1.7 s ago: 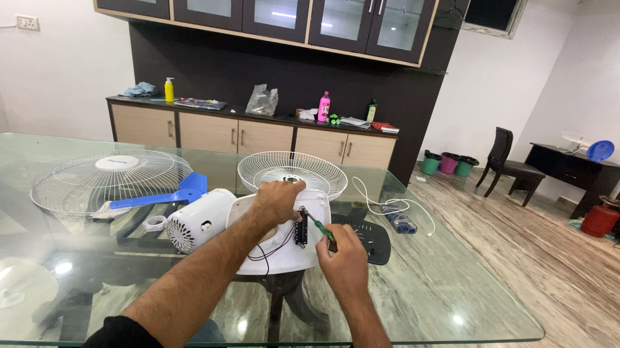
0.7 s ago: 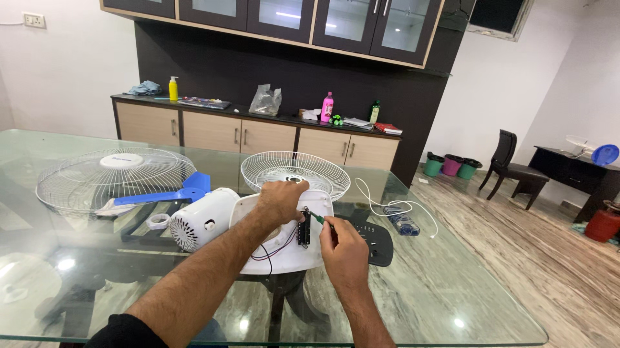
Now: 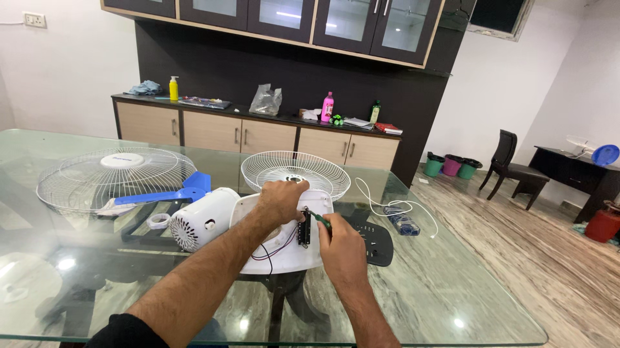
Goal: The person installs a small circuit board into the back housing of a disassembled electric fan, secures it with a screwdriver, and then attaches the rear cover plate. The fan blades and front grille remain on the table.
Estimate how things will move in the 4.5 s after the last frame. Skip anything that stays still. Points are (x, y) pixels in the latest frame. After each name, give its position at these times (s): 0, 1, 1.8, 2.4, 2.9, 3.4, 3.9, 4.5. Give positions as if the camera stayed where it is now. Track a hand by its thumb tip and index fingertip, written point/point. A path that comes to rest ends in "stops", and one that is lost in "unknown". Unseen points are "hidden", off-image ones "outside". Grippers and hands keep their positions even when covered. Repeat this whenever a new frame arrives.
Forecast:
green-handled screwdriver: (323, 220) (319, 211) stops
right hand: (319, 223)/(325, 220) (321, 207)/(331, 217) (318, 210)/(331, 215) (317, 212)/(330, 208) (313, 210)/(326, 206) (315, 208)/(328, 205) (315, 206)/(330, 209) (317, 211)/(334, 200)

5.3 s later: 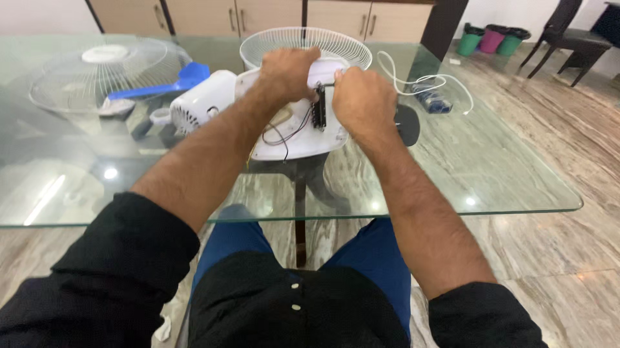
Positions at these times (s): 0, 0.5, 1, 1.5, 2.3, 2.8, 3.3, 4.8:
green-handled screwdriver: (332, 85) (330, 93) (331, 90) (334, 90) (328, 93) (331, 91) (325, 89) (319, 95)
white fan base housing with motor: (294, 111) (295, 118) (293, 119) (286, 121) stops
left hand: (315, 104)/(314, 62) (317, 106)/(315, 69) (314, 104)/(314, 66) (306, 108)/(305, 70) (308, 111)/(306, 73) stops
right hand: (337, 80)/(350, 89) (333, 84)/(347, 90) (332, 85)/(345, 90) (330, 93)/(344, 85) (320, 98)/(342, 88) (326, 91)/(344, 83) (325, 91)/(341, 91) (321, 83)/(337, 102)

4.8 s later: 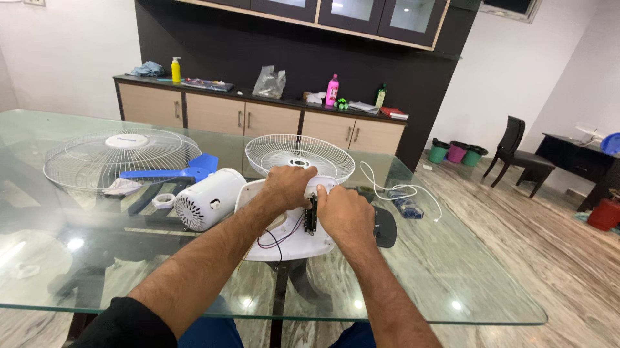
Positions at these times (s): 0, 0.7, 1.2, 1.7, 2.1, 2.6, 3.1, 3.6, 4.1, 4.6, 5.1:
green-handled screwdriver: (318, 198) (325, 198) (320, 197) (322, 199) (326, 199) (319, 198) (322, 202) (333, 237) (329, 234) stops
right hand: (320, 190)/(333, 204) (324, 200)/(336, 195) (322, 200)/(332, 206) (324, 206)/(332, 209) (316, 195)/(326, 200) (314, 197)/(322, 195) (316, 197)/(323, 196) (323, 237)/(327, 232) (319, 234)/(322, 230) stops

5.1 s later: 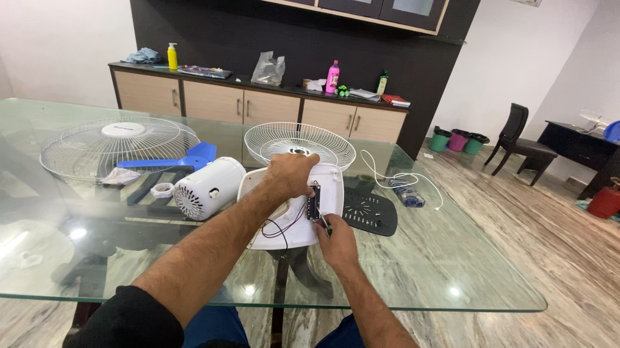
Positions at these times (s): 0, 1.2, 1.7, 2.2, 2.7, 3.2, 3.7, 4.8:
right hand: (316, 227)/(321, 224) (319, 226)/(322, 223) (319, 226)/(322, 222) (319, 225)/(323, 224) (316, 223)/(322, 222) (320, 220)/(327, 221) (324, 236)/(328, 233) (324, 237)/(326, 231)

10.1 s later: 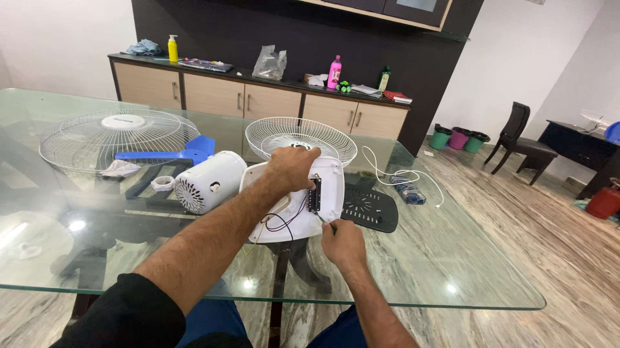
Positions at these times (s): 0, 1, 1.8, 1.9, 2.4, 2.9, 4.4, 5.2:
green-handled screwdriver: (329, 227) (327, 227) (326, 229) (327, 231) (326, 223) (323, 223) (319, 218) (332, 221)

